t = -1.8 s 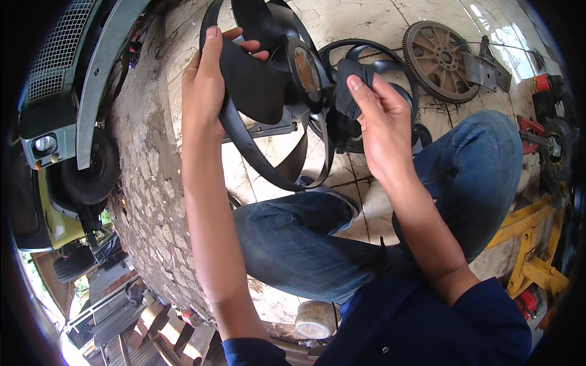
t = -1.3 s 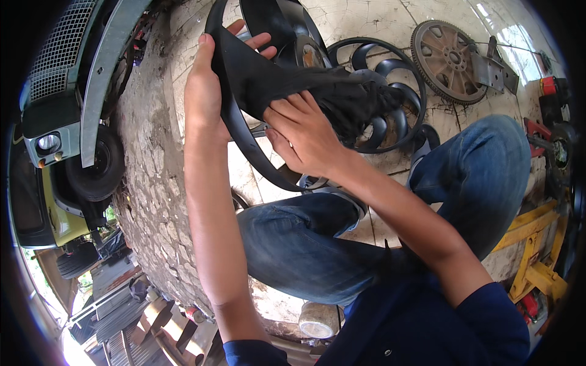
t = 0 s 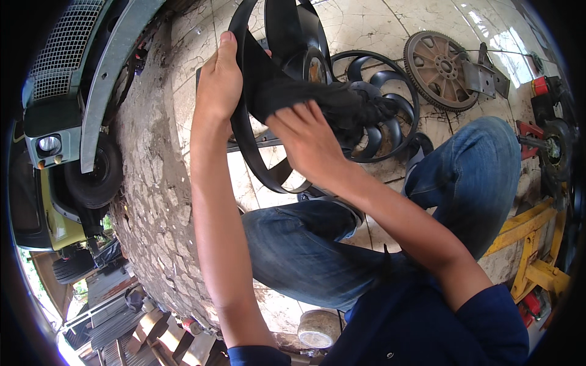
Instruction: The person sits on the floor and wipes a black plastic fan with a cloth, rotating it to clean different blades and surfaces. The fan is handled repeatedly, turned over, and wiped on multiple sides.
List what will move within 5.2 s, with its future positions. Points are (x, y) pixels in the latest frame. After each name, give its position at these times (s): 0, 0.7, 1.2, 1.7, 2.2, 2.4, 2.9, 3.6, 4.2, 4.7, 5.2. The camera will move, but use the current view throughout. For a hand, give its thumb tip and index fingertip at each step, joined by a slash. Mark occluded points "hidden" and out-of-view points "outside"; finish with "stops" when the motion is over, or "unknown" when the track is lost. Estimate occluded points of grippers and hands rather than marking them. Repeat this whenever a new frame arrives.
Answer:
dark cloth: (325, 102) (334, 110) (331, 108) (331, 116) (332, 113) (335, 109) (345, 107) (352, 105) (351, 105) (359, 100) (354, 105)
left hand: (227, 33)/(249, 34) (232, 29)/(258, 32) (238, 23)/(266, 26) (243, 22)/(265, 22) (229, 31)/(258, 32) (229, 28)/(258, 31) (227, 31)/(252, 29) (224, 31)/(251, 30) (220, 32)/(264, 47) (224, 35)/(269, 50) (220, 38)/(247, 38)
right hand: (286, 135)/(271, 118) (290, 131)/(287, 114) (282, 126)/(278, 110) (290, 143)/(285, 121) (289, 136)/(282, 114) (300, 137)/(290, 115) (308, 134)/(297, 119) (305, 116)/(300, 104) (306, 120)/(300, 110) (315, 99)/(314, 87) (306, 110)/(304, 107)

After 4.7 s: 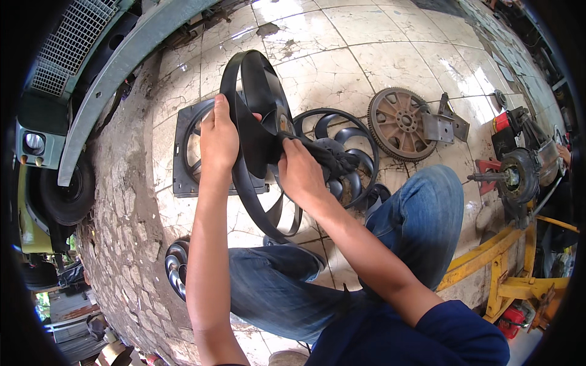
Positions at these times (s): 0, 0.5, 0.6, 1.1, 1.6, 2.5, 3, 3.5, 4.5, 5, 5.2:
black plastic fan with rusty hub: (263, 135) (262, 135) (266, 135) (266, 133) (268, 134) (264, 135) (262, 134) (258, 136) (254, 141) (245, 144) (248, 133)
dark cloth: (322, 158) (318, 162) (325, 163) (325, 160) (327, 159) (327, 162) (318, 159) (325, 168) (314, 175) (327, 167) (334, 164)
left hand: (217, 93)/(251, 110) (213, 95)/(234, 96) (215, 96)/(234, 94) (215, 95)/(237, 96) (215, 94)/(239, 94) (224, 87)/(247, 90) (226, 86)/(250, 91) (215, 91)/(241, 92) (200, 108)/(185, 110) (214, 109)/(193, 106) (229, 108)/(201, 95)
right hand: (284, 156)/(285, 145) (276, 165)/(275, 162) (278, 158)/(278, 160) (277, 155)/(274, 156) (282, 149)/(281, 148) (281, 153)/(283, 152) (279, 165)/(281, 159) (266, 148)/(270, 146) (302, 192)/(303, 187) (348, 158)/(352, 147) (353, 155)/(355, 144)

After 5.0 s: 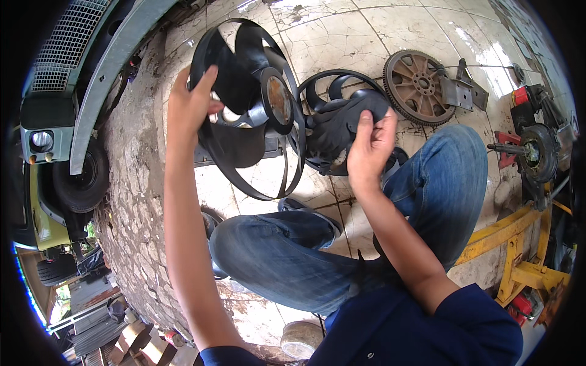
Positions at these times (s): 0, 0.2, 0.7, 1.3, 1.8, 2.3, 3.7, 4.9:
black plastic fan with rusty hub: (255, 102) (257, 91) (270, 107) (254, 100) (256, 88) (251, 101) (260, 92) (270, 87)
dark cloth: (342, 124) (349, 120) (353, 122) (308, 114) (295, 113) (301, 91) (315, 96) (316, 115)
left hand: (219, 68)/(199, 69) (235, 66)/(205, 57) (227, 57)/(227, 69) (215, 55)/(223, 70) (203, 58)/(236, 63) (215, 55)/(236, 64) (228, 52)/(243, 64) (222, 47)/(238, 62)
right hand: (364, 114)/(368, 103) (369, 111)/(371, 99) (369, 111)/(372, 100) (279, 135)/(267, 110) (252, 136)/(233, 116) (254, 94)/(243, 67) (267, 91)/(257, 62) (274, 138)/(266, 110)

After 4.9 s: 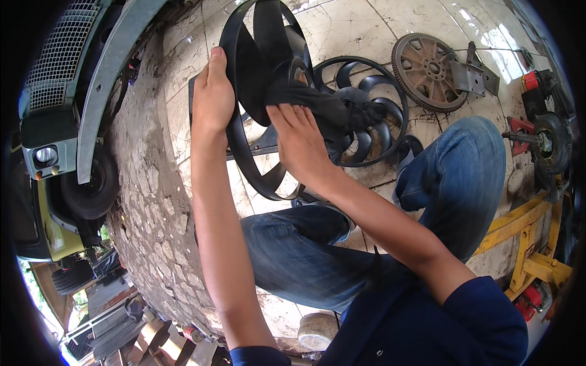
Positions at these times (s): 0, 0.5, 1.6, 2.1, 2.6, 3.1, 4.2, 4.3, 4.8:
black plastic fan with rusty hub: (270, 84) (267, 89) (278, 93) (274, 89) (270, 89) (266, 91) (277, 87) (283, 85) (275, 88)
dark cloth: (322, 110) (329, 103) (328, 125) (327, 122) (336, 120) (331, 118) (343, 119) (351, 119) (348, 115)
left hand: (214, 48)/(233, 61) (215, 48)/(238, 60) (221, 50)/(240, 61) (217, 49)/(232, 61) (211, 51)/(230, 57) (213, 46)/(228, 57) (224, 41)/(235, 54) (228, 41)/(239, 53) (218, 42)/(232, 54)
right hand: (280, 138)/(269, 109) (285, 111)/(277, 82) (286, 140)/(277, 118) (283, 140)/(275, 116) (285, 122)/(280, 98) (279, 109)/(281, 88) (292, 123)/(286, 114) (298, 115)/(293, 99) (289, 110)/(288, 101)

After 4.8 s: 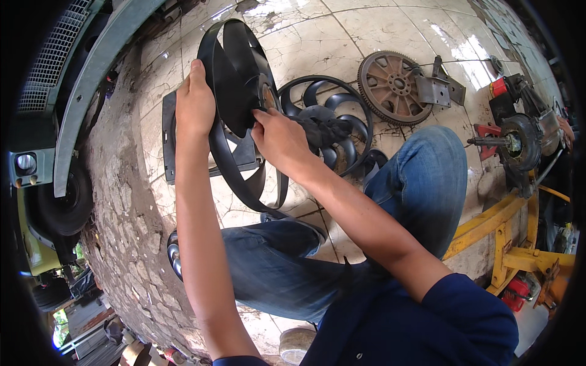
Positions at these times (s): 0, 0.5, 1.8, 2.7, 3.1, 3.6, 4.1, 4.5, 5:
black plastic fan with rusty hub: (244, 105) (246, 105) (243, 104) (243, 108) (230, 119) (227, 122) (246, 100) (235, 100) (227, 103)
dark cloth: (313, 131) (291, 143) (316, 137) (299, 139) (303, 140) (305, 136) (300, 133) (303, 129) (293, 114)
left hand: (193, 60)/(205, 71) (202, 58)/(212, 71) (196, 56)/(202, 62) (203, 57)/(203, 65) (210, 137)/(190, 135) (196, 90)/(189, 91) (201, 97)/(195, 106) (187, 70)/(189, 77) (189, 75)/(198, 77)
right hand: (257, 127)/(256, 118) (277, 119)/(269, 114) (262, 120)/(262, 116) (297, 108)/(299, 105) (317, 108)/(317, 107) (332, 97)/(330, 97) (322, 106)/(319, 105) (327, 89)/(326, 88) (211, 67)/(212, 60)

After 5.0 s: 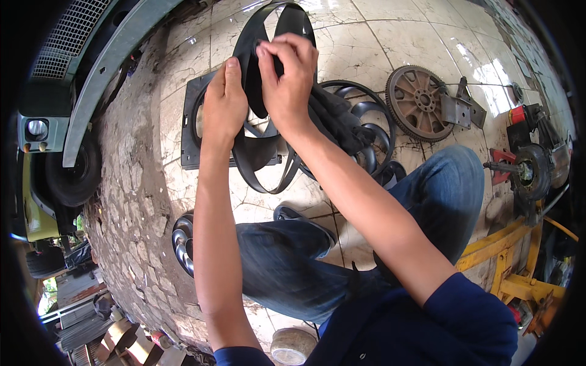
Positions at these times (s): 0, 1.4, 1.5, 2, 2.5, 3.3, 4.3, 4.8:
black plastic fan with rusty hub: (264, 96) (272, 85) (275, 84) (279, 84) (284, 85) (278, 88) (276, 82) (271, 87)
dark cloth: (331, 117) (336, 121) (337, 118) (335, 123) (325, 143) (343, 137) (336, 130) (334, 129)
left hand: (230, 61)/(236, 65) (234, 56)/(242, 66) (235, 55)/(242, 64) (243, 57)/(251, 68) (259, 47)/(261, 50) (262, 52)/(260, 74) (237, 56)/(244, 84) (233, 53)/(236, 76)
right hand: (255, 57)/(258, 50) (260, 60)/(260, 56) (261, 63)/(261, 57) (275, 44)/(276, 40) (291, 55)/(294, 50) (291, 62)/(293, 58) (274, 105)/(277, 100) (270, 111)/(273, 106)

